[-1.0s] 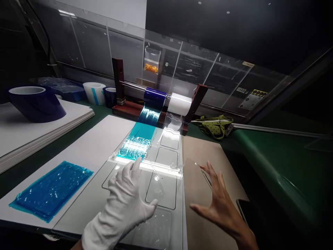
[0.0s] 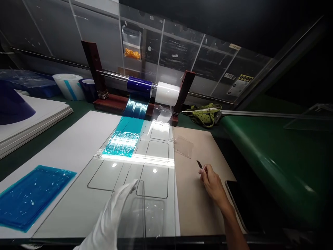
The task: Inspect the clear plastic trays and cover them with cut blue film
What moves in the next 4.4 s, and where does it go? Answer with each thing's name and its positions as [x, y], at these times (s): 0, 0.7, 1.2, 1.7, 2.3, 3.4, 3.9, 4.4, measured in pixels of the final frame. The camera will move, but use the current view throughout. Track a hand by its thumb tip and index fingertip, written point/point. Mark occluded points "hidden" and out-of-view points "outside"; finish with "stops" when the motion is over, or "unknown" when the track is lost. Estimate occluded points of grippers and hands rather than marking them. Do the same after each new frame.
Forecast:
craft knife: [205, 174] outside outside [203, 235] [206, 199] stops
clear plastic tray: hidden [140, 248] [149, 248] [157, 224] [140, 240] [154, 180] [152, 180] [156, 181]
clear plastic tray: [183, 147] [183, 147] [183, 147] [183, 147] [183, 147] [183, 147] [183, 147] [182, 139]
right hand: [201, 170]/[198, 174] outside outside [181, 248]/[190, 234] outside/[166, 192] [155, 190]/[155, 161] [154, 191]/[155, 158] [173, 132]/[175, 133]

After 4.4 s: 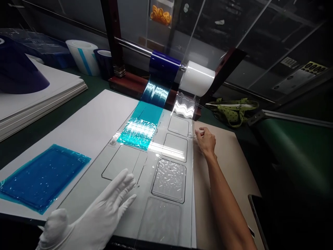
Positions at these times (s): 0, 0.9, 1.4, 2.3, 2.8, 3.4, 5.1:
clear plastic tray: [203, 138] [169, 202] [155, 202] [169, 230] [161, 204] [160, 208] outside
clear plastic sprue: [194, 134] [216, 179] [186, 196] [189, 248] [182, 207] [184, 212] hidden
left hand: [65, 201]/[122, 174] outside/[163, 172] [176, 236]/[147, 174] [181, 228]/[160, 192] [166, 222]/[163, 172] [169, 232]/[165, 178] outside
right hand: [196, 129]/[198, 130] [224, 201]/[232, 226] outside/[201, 212] [191, 240]/outside [194, 218]/[189, 229] [195, 222]/[191, 232] [245, 225]/[241, 218]

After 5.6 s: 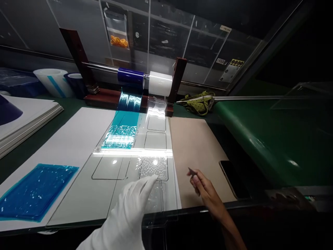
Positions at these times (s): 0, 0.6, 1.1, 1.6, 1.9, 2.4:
craft knife: [197, 177] [180, 226] [185, 229] [199, 229] [208, 229] [210, 176]
clear plastic tray: [153, 212] [157, 223] [165, 225] [170, 222] [169, 216] [164, 210]
left hand: [165, 238]/[155, 177] [154, 209]/[163, 179] [165, 211]/[174, 182] [172, 223]/[178, 181] [173, 226]/[174, 176] [165, 231]/[166, 172]
right hand: [194, 175]/[188, 176] outside/[174, 244] outside/[180, 243] unknown

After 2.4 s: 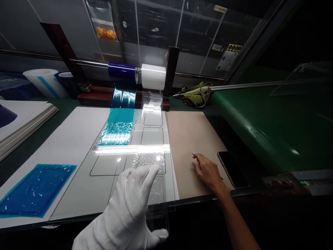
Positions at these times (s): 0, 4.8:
craft knife: [207, 167] [183, 175]
clear plastic tray: [156, 201] [150, 137]
clear tray on blue film: [117, 134] [83, 203]
roll of blue film: [122, 74] [115, 76]
left hand: [159, 221]/[157, 165] [58, 224]/outside

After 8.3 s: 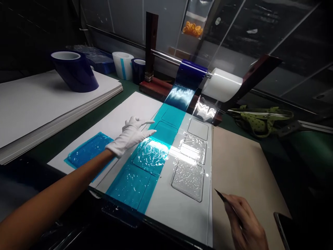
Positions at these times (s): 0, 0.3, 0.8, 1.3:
craft knife: [232, 208] [219, 172] [207, 157] [250, 196]
left hand: [153, 129]/[152, 122] [172, 159]/[175, 152] [175, 160]/[177, 155] [178, 159]/[173, 154]
right hand: [225, 206]/[217, 195] [204, 166]/[201, 167] [191, 155]/[193, 156] [230, 186]/[227, 187]

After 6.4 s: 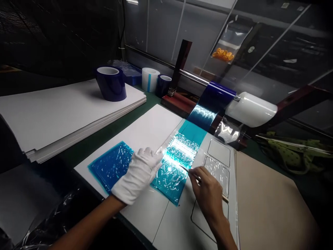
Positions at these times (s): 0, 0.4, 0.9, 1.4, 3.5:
craft knife: [203, 182] [184, 158] [230, 192] [211, 202] [245, 233]
clear plastic tray: [169, 179] [169, 179] [169, 179] [170, 178] [121, 170]
right hand: [191, 173]/[188, 175] [176, 153]/[173, 157] [214, 181]/[210, 188] [200, 186]/[196, 188] [242, 229]/[233, 221]

